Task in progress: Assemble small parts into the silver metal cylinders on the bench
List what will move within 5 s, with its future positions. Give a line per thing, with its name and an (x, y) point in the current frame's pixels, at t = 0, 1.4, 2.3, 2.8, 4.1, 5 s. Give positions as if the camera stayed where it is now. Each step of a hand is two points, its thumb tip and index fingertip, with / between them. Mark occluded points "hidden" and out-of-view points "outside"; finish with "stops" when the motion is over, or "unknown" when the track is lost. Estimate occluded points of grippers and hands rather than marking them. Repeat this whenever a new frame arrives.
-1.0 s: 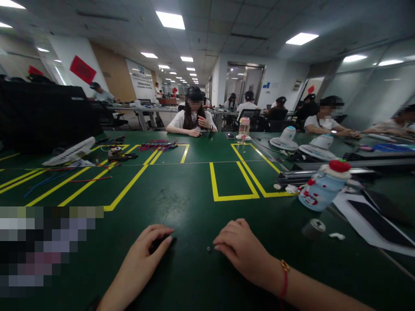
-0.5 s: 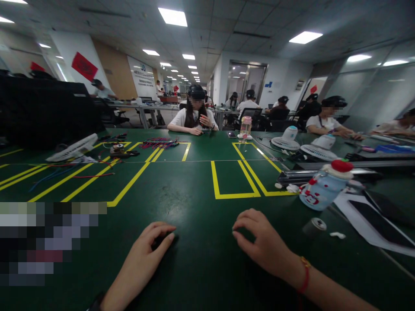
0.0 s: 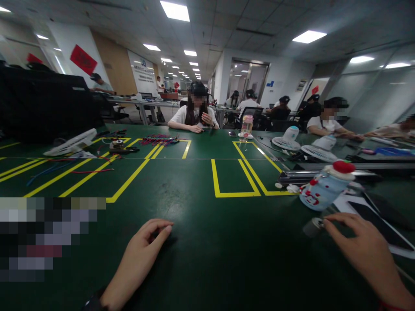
silver metal cylinder: (314, 227) (214, 235) (316, 226) (317, 229) (317, 229) (251, 228)
small metal nut: (322, 221) (213, 232) (208, 243) (208, 243) hidden hidden
left hand: (171, 226)/(173, 225) (199, 230)/(202, 219) (174, 231)/(181, 223) (179, 235)/(183, 228) (175, 234)/(180, 230) (179, 234)/(183, 233)
right hand: (325, 225)/(328, 221) (214, 253)/(218, 212) (308, 227)/(317, 217) (223, 251)/(218, 233) (320, 222)/(325, 226) (257, 238)/(250, 212)

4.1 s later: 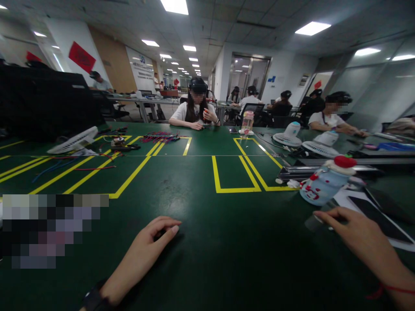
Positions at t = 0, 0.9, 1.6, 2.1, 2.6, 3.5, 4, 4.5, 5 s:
silver metal cylinder: (314, 223) (251, 221) (218, 229) (284, 213) (317, 223) (317, 223) (317, 223) (221, 230) (220, 228)
small metal nut: hidden hidden (217, 229) (208, 237) (208, 237) hidden hidden hidden (219, 227)
left hand: (177, 227)/(182, 224) (181, 228)/(184, 227) (204, 222)/(208, 221) (177, 227)/(183, 220) (174, 229)/(178, 223) (173, 229)/(178, 225) (173, 229)/(178, 226) (178, 231)/(182, 230) (211, 219)/(215, 219)
right hand: (319, 216)/(324, 220) (256, 231)/(251, 206) (222, 243)/(218, 219) (284, 220)/(286, 204) (249, 237)/(245, 217) (321, 218)/(321, 215) (322, 228)/(325, 206) (222, 241)/(216, 217) (220, 242)/(219, 218)

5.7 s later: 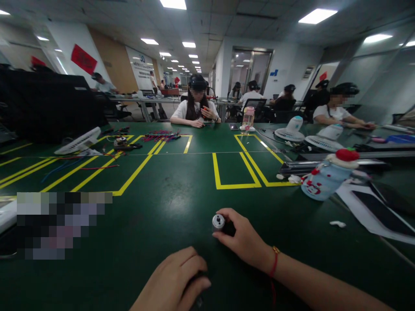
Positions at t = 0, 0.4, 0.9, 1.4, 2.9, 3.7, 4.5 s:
silver metal cylinder: (218, 223) (219, 223) (233, 217) hidden (314, 216) (314, 216) (216, 222)
small metal nut: (199, 301) (199, 301) (199, 301) (199, 301) hidden hidden (216, 221)
left hand: (207, 288)/(210, 283) (206, 239)/(210, 242) (194, 222)/(200, 211) (165, 219)/(169, 214) (168, 223)/(172, 220) (168, 224)/(171, 219) (202, 222)/(206, 215)
right hand: (218, 236)/(217, 216) (220, 235)/(218, 217) (236, 227)/(235, 206) unknown

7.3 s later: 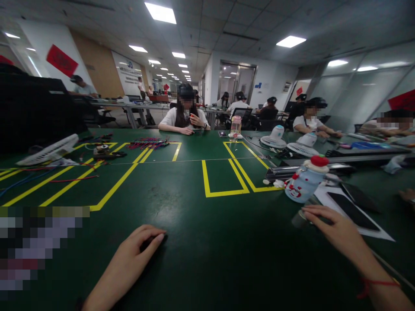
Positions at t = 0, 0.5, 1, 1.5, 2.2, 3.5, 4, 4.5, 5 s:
silver metal cylinder: (300, 219) (269, 221) (205, 229) (211, 231) (294, 220) (295, 220) (210, 232) (206, 233) (240, 221)
small metal nut: hidden hidden (205, 228) (203, 233) (199, 240) stops
left hand: (162, 237)/(167, 231) (162, 237)/(167, 232) (192, 232)/(197, 223) (197, 239)/(202, 234) (162, 234)/(164, 227) (161, 236)/(164, 231) (164, 236)/(168, 232) (201, 227)/(206, 225) (190, 239)/(197, 227)
right hand: (306, 214)/(304, 210) (273, 224)/(269, 208) (203, 246)/(205, 212) (211, 242)/(209, 225) (283, 224)/(291, 204) (300, 220)/(300, 200) (213, 240)/(208, 218) (206, 246)/(209, 212) (242, 232)/(242, 210)

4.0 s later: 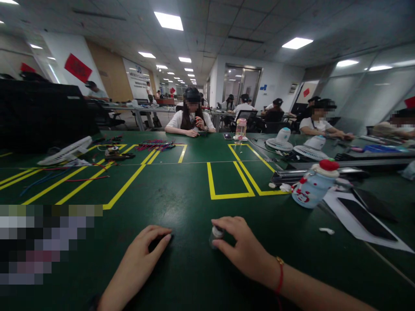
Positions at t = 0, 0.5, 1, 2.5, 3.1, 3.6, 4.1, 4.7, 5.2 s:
silver metal cylinder: (216, 235) (213, 235) (247, 225) (303, 226) (303, 226) (278, 223) (211, 234) (223, 232) (308, 226)
small metal nut: (205, 243) (205, 243) (205, 243) hidden hidden hidden (212, 232) (208, 238) (204, 242)
left hand: (171, 237)/(175, 233) (208, 229)/(212, 228) (196, 241)/(203, 230) (168, 234)/(172, 230) (167, 235)/(172, 231) (169, 235)/(174, 232) (194, 236)/(198, 226) (202, 241)/(206, 232) (167, 234)/(171, 229)
right hand: (220, 243)/(214, 221) (212, 249)/(216, 215) (249, 237)/(248, 213) (316, 221)/(314, 217) (311, 221)/(310, 218) (281, 228)/(276, 211) (212, 250)/(214, 214) (227, 240)/(226, 222) (305, 232)/(312, 214)

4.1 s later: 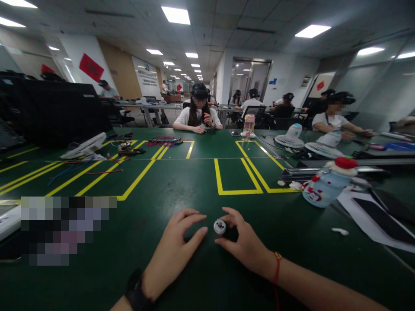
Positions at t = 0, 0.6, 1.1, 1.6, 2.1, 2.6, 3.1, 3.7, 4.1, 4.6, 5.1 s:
silver metal cylinder: (220, 228) (232, 226) (319, 225) (319, 225) (319, 225) (316, 224) (217, 229) (219, 229) (258, 219) (321, 225) (321, 225)
small metal nut: (220, 226) (216, 231) (213, 235) (213, 235) (213, 235) (213, 235) (213, 235) (213, 235) (213, 235) (213, 235) hidden
left hand: (204, 229)/(207, 219) (211, 233)/(215, 226) (177, 226)/(181, 221) (177, 228)/(179, 225) (177, 227)/(178, 224) (176, 228)/(177, 225) (182, 227)/(184, 225) (208, 231)/(211, 228) (211, 237)/(215, 227) (178, 228)/(181, 223) (174, 226)/(178, 222)
right hand: (221, 243)/(223, 209) (236, 234)/(235, 217) (316, 231)/(324, 214) (215, 238)/(213, 235) (329, 222)/(327, 217) (316, 229)/(316, 210) (217, 243)/(210, 216) (223, 243)/(218, 216) (261, 228)/(259, 206) (315, 229)/(327, 210) (220, 237)/(218, 235)

